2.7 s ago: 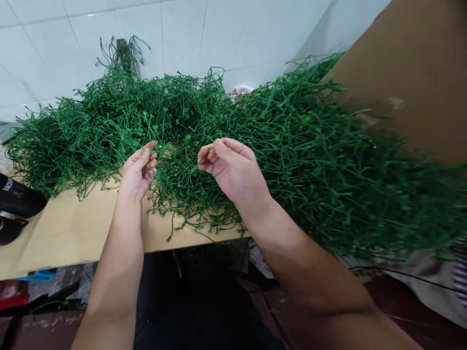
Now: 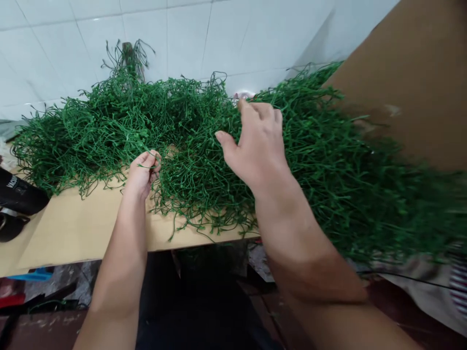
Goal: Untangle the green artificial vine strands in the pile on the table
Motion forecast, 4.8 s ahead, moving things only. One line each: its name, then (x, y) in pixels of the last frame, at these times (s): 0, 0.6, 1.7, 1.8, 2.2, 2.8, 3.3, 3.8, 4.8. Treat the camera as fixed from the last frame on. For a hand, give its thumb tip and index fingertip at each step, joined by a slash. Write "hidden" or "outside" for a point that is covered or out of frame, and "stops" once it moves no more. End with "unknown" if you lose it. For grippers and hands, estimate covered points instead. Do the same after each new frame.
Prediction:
short green artificial vine sprig: (150, 163) (149, 166) (171, 177) (170, 176) hidden hidden hidden hidden hidden
tangled bunch of green artificial vines: hidden hidden hidden hidden hidden (145, 103) (222, 51) outside (167, 187)
left hand: (161, 148)/(157, 159) (164, 154)/(157, 164) (187, 171)/(175, 186) (186, 172)/(175, 186) (176, 177)/(175, 185) (146, 151)/(122, 129) (133, 141)/(112, 120) (143, 167)/(155, 168) (157, 176)/(165, 178)
right hand: (214, 129)/(223, 107) (159, 175)/(147, 168) (241, 105)/(255, 118) (260, 100)/(265, 124) (139, 164)/(153, 171) (153, 105)/(164, 121) (236, 14)/(243, 49) outside/(250, 15) (186, 200)/(182, 209)

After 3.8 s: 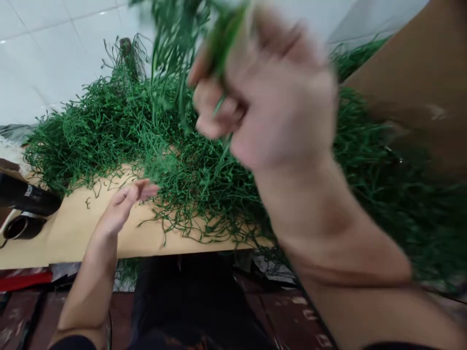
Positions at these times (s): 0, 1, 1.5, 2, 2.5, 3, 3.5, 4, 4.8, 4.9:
tangled bunch of green artificial vines: (175, 63) (162, 201) (160, 208) (162, 214) (155, 216) (149, 201) (151, 203) (153, 208) (186, 208) (188, 202)
left hand: (137, 186)/(152, 181) (153, 191)/(163, 189) (156, 203)/(163, 193) (163, 223)/(165, 207) (158, 233)/(162, 220) (116, 206)/(106, 188) (140, 189)/(139, 189) (139, 191)/(136, 194) unknown
right hand: (211, 42)/(206, 96) (178, 217)/(175, 223) (183, 206)/(172, 203) (156, 211)/(159, 205) (137, 200)/(145, 206) (143, 192)/(150, 196) (148, 201)/(144, 190) (152, 192)/(153, 186) (209, 209)/(212, 221) (218, 199)/(222, 213)

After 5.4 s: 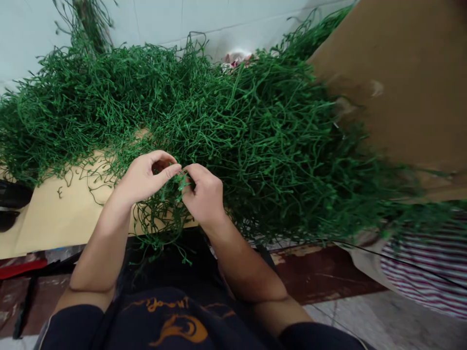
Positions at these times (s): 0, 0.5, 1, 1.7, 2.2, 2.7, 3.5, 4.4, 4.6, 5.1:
tangled bunch of green artificial vines: (162, 196) (157, 191) (164, 195) (164, 189) (165, 191) (166, 197) (156, 201) (145, 197) (146, 198) (150, 200)
left hand: (181, 167)/(176, 168) (121, 141)/(131, 148) (179, 171)/(181, 172) (147, 153)/(145, 140) (161, 160)/(166, 154) (166, 162)/(168, 173) (154, 171)/(155, 171) (135, 152)/(134, 144) (141, 156)/(149, 156) (143, 162)/(149, 166)
right hand: (185, 177)/(183, 183) (178, 185)/(182, 196) (178, 174)/(181, 181) (178, 180)/(177, 175) (167, 192)/(181, 159) (183, 171)/(185, 164) (154, 165)/(161, 159) (151, 174)/(155, 185) (153, 172)/(157, 182) (153, 176)/(159, 192)

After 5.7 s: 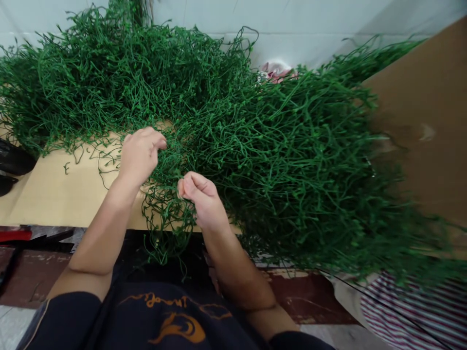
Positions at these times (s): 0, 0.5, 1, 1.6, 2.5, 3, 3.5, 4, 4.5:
tangled bunch of green artificial vines: (168, 190) (174, 186) (181, 185) (192, 193) (177, 192) (177, 182) (187, 195) (182, 184) (191, 190)
long branched green artificial vine strand: hidden hidden hidden hidden (191, 169) (214, 173) (210, 168) (208, 169) (218, 161)
left hand: (151, 139)/(154, 147) (157, 138)/(158, 140) (171, 140)/(169, 130) (185, 178)/(181, 190) (176, 141)/(171, 156) (131, 103)/(137, 119) (199, 160)/(198, 166) (161, 122)/(159, 138) (186, 147)/(186, 139)
right hand: (186, 184)/(185, 203) (210, 166)/(206, 182) (213, 160)/(206, 175) (220, 144)/(214, 162) (188, 172)/(192, 190) (206, 184)/(208, 203) (207, 176)/(205, 192) (201, 184)/(206, 202) (211, 163)/(207, 179)

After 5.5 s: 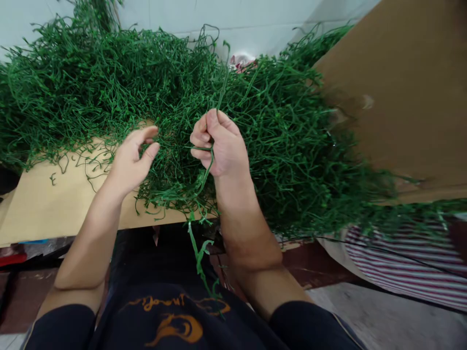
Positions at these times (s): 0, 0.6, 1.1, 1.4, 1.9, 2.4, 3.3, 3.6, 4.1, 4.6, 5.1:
long branched green artificial vine strand: (210, 157) (180, 150) (179, 147) (173, 150) (173, 154) (174, 149) (188, 145) (184, 149) (183, 151) (173, 171) (185, 142)
left hand: (165, 148)/(165, 134) (180, 162)/(186, 151) (167, 154)/(166, 158) (168, 162)/(169, 167) (159, 158)/(160, 165) (160, 141)/(160, 150) (122, 126)/(126, 129) (163, 143)/(164, 144) (178, 142)/(178, 149) (127, 105)/(143, 124) (153, 130)/(149, 132)
right hand: (203, 104)/(204, 132) (180, 154)/(184, 148) (182, 156)/(185, 164) (177, 154)/(186, 165) (174, 158)/(179, 170) (176, 157)/(183, 172) (204, 156)/(205, 177) (195, 152)/(194, 170) (199, 148)/(196, 169) (183, 170)/(183, 191) (201, 148)/(192, 165)

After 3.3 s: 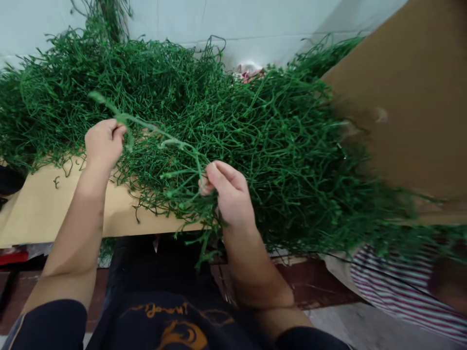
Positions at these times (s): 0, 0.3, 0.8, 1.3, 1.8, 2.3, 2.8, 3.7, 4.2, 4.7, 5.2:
long branched green artificial vine strand: (191, 154) (186, 157) (186, 160) (175, 179) (188, 151) (194, 157) (201, 169) (177, 161) (175, 163) (158, 145) (155, 146)
left hand: (126, 132)/(130, 135) (166, 151)/(167, 151) (180, 151)/(180, 157) (131, 112)/(147, 131) (157, 137)/(153, 138) (189, 164)/(191, 161) (180, 163)/(177, 175) (178, 162)/(170, 178) (165, 174)/(166, 186) (154, 145)/(156, 159) (121, 127)/(134, 151)
right hand: (206, 167)/(207, 188) (198, 162)/(196, 180) (201, 159)/(198, 178) (184, 180)/(184, 201) (203, 159)/(194, 174) (209, 152)/(199, 170) (229, 142)/(218, 161) (175, 167)/(176, 167) (178, 165)/(182, 171) (161, 145)/(173, 153) (153, 151)/(169, 165)

